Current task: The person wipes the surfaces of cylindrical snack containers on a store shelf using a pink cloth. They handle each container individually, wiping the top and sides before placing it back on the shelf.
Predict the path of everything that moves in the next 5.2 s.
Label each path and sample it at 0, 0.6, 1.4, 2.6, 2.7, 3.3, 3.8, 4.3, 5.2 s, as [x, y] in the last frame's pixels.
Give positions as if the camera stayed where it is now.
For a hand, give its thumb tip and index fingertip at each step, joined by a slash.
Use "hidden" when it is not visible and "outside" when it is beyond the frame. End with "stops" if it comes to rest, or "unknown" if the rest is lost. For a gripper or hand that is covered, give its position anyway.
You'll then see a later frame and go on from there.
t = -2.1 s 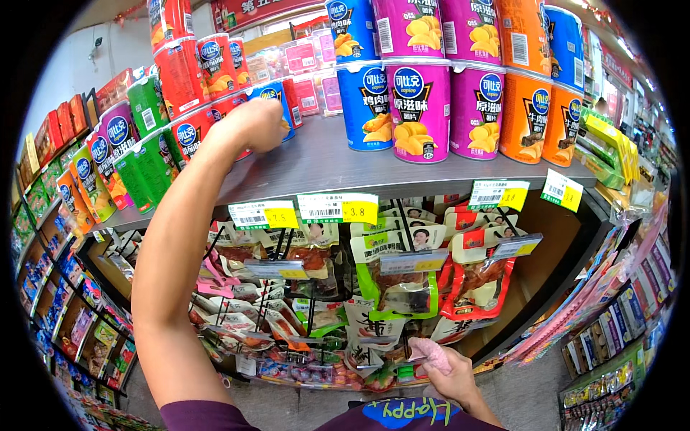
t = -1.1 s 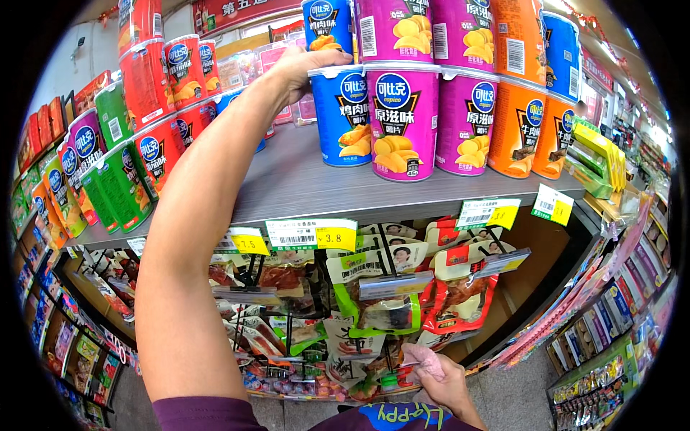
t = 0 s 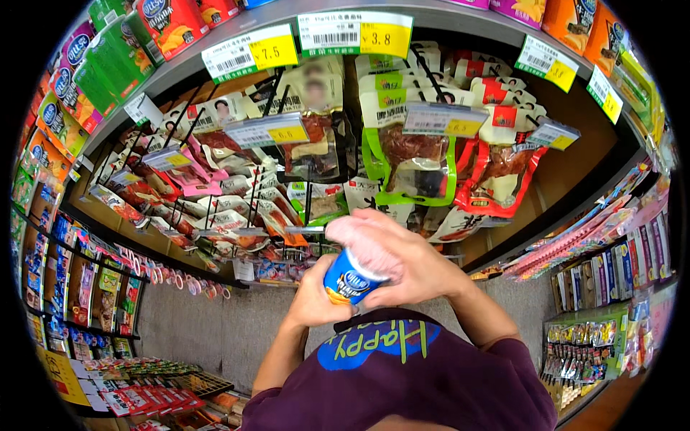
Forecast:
pink cloth: [364, 244] [359, 271] [424, 267] [448, 254] [448, 253] [443, 258] [437, 254] [362, 245] [430, 260]
blue chip can: [349, 280] [301, 258] [121, 148] outside outside outside stops
blue chip can: outside outside outside outside outside outside [237, 165] [361, 268] [150, 89]
left hand: [354, 308]/[346, 261] [374, 313]/[365, 250] [183, 223]/[128, 145] outside outside outside [206, 189]/[248, 82] [372, 284]/[361, 240] [176, 86]/[130, 43]
right hand: [367, 294]/[352, 227] [377, 297]/[357, 285] [422, 267]/[410, 252] [441, 262]/[434, 245] [439, 263]/[432, 246] [433, 268]/[426, 251] [432, 260]/[420, 235] [359, 275]/[357, 234] [422, 264]/[416, 244]

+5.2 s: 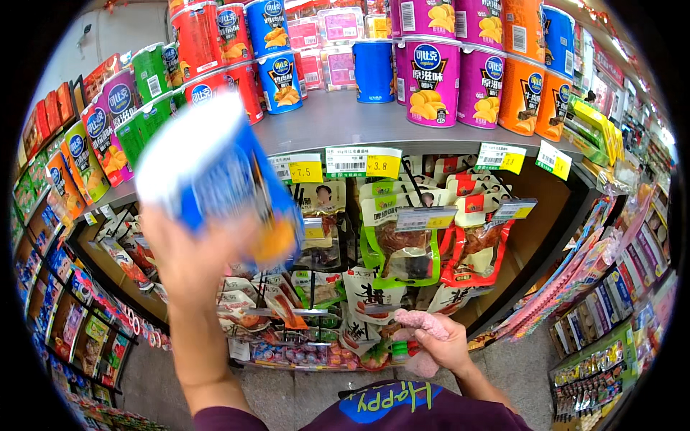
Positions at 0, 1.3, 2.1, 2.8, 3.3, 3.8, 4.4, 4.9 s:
pink cloth: [424, 329] [433, 309] [409, 322] [329, 338] [377, 340] [404, 338] [413, 332] [466, 309]
blue chip can: [221, 185] [271, 90] stops
blue chip can: [373, 71] [371, 71] [265, 298] [334, 367] [193, 274] [267, 23] [244, 102] [235, 106]
left hand: [257, 196]/[201, 138] [382, 69]/[347, 45] [302, 330]/[243, 253] [346, 364]/[341, 332] [202, 301]/[162, 233] outside [260, 89]/[221, 61] [256, 170]/[222, 127]
right hand: [417, 333]/[410, 317] [428, 319]/[422, 303] [405, 328]/[394, 313] [335, 357]/[325, 337] [369, 348]/[364, 331] [402, 348]/[396, 332] [406, 341]/[403, 326] [472, 328]/[455, 293]

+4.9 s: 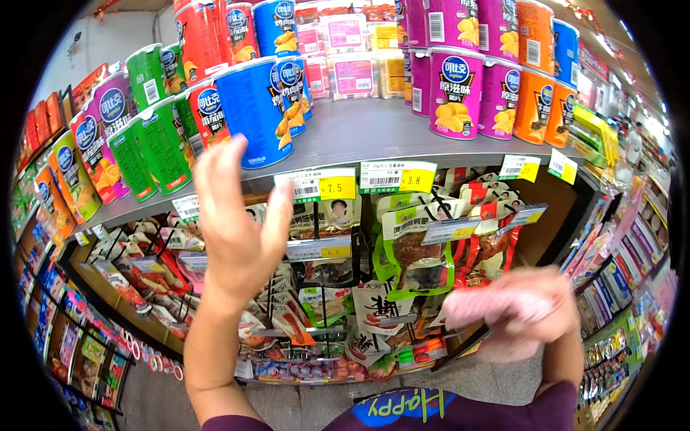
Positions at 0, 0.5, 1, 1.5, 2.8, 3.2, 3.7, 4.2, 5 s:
pink cloth: [498, 315] [406, 87] [398, 105] [397, 120] [531, 339] [454, 364] [449, 375] [446, 375] [474, 326]
stack of two purple chip cans: [456, 50] [456, 50] [456, 50] [456, 50] [456, 50] [456, 50] [442, 51] [454, 50] [417, 337]
left hand: [278, 185]/[243, 136] [311, 200]/[276, 168] [305, 207]/[274, 172] [300, 204]/[270, 172] [274, 202]/[246, 178] [346, 144]/[302, 104] [467, 52]/[431, 44] [477, 45]/[452, 44] [424, 366]/[404, 334]
right hand: [504, 331]/[487, 300] [333, 49]/[364, 49] [358, 102]/[378, 102] [333, 111]/[363, 109] [546, 322]/[532, 303] [470, 357]/[471, 352] [461, 366]/[460, 359] [459, 368]/[459, 360] [502, 323]/[496, 303]

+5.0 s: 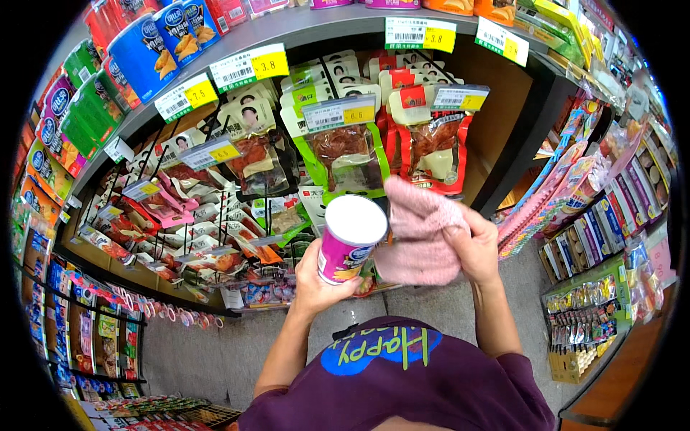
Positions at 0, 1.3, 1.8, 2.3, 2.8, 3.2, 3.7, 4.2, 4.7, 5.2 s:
pink cloth: [420, 235] [361, 276] [381, 267] [404, 255] outside [327, 14] stops
stack of two purple chip cans: [348, 244] [255, 225] [184, 7] outside outside outside outside outside outside outside
left hand: [360, 278]/[335, 240] [294, 266]/[267, 221] outside outside [142, 72]/[114, 67] [163, 90]/[143, 80] [159, 94]/[148, 83] [156, 91]/[146, 86] [158, 92]/[149, 79] [158, 72]/[154, 60]
right hand: [443, 231]/[435, 207] [355, 284]/[352, 258] [385, 272]/[381, 250] [407, 259]/[405, 236] outside [187, 17]/outside [189, 31]/[208, 1] [187, 41]/[212, 4] [189, 36]/[221, 5] [195, 32]/outside

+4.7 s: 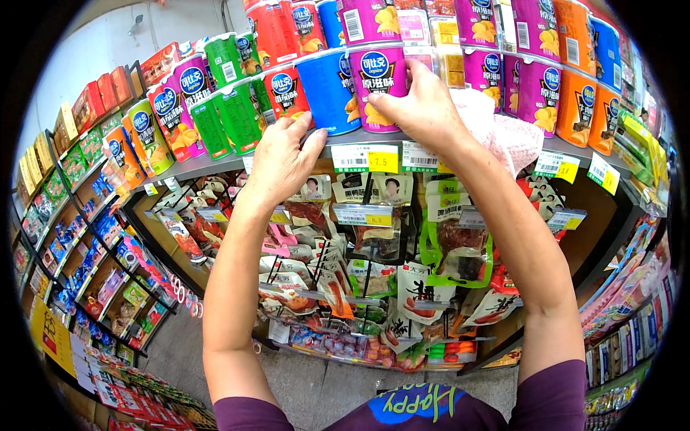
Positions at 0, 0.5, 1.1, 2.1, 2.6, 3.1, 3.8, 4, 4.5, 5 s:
stack of two purple chip cans: [480, 48] [480, 48] [480, 48] [480, 48] [480, 48] [480, 48] [479, 35] [485, 23] [472, 24] [464, 36]
left hand: [322, 134]/[309, 114] [325, 113]/[317, 97] [292, 70]/[274, 69] [287, 62]/[265, 66] [323, 121]/[308, 107] [356, 145]/[341, 135] [357, 154]/[342, 137] [360, 152]/[348, 134] [348, 153]/[337, 132] [354, 157]/[343, 134]
right hand: [372, 96]/[398, 75] [375, 94]/[398, 68] [374, 98]/[401, 73] [368, 101]/[402, 73] [364, 101]/[393, 73] [391, 62]/[406, 47] [456, 40]/[498, 18] [467, 30]/[506, 18] [463, 35]/[498, 19] [457, 41]/[476, 21]

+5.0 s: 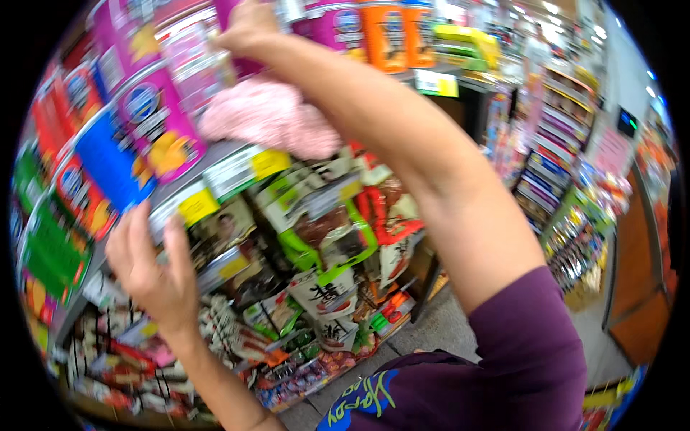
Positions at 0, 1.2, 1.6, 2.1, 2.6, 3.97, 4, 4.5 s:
pink cloth: [267, 116] [267, 116] [267, 116] [267, 116] [290, 75] [242, 110] [242, 110] [266, 104]
stack of two purple chip cans: [239, 27] [283, 219] [326, 291] [344, 313] [321, 272] [306, 346] [305, 346] [313, 339]
left hand: [166, 222]/[143, 203] [381, 334]/[234, 232] [378, 345]/[318, 273] [385, 348]/[312, 309] [365, 313]/[296, 280] [345, 374]/[293, 336] [341, 376]/[291, 338] [340, 372]/[291, 330]
right hand: [232, 36]/[250, 6] [376, 301]/[291, 118] [380, 349]/[333, 243] [287, 106]/[262, 68] [333, 54]/[325, 32] [188, 135]/[187, 127] [184, 136]/[185, 128] [201, 127]/[209, 116]

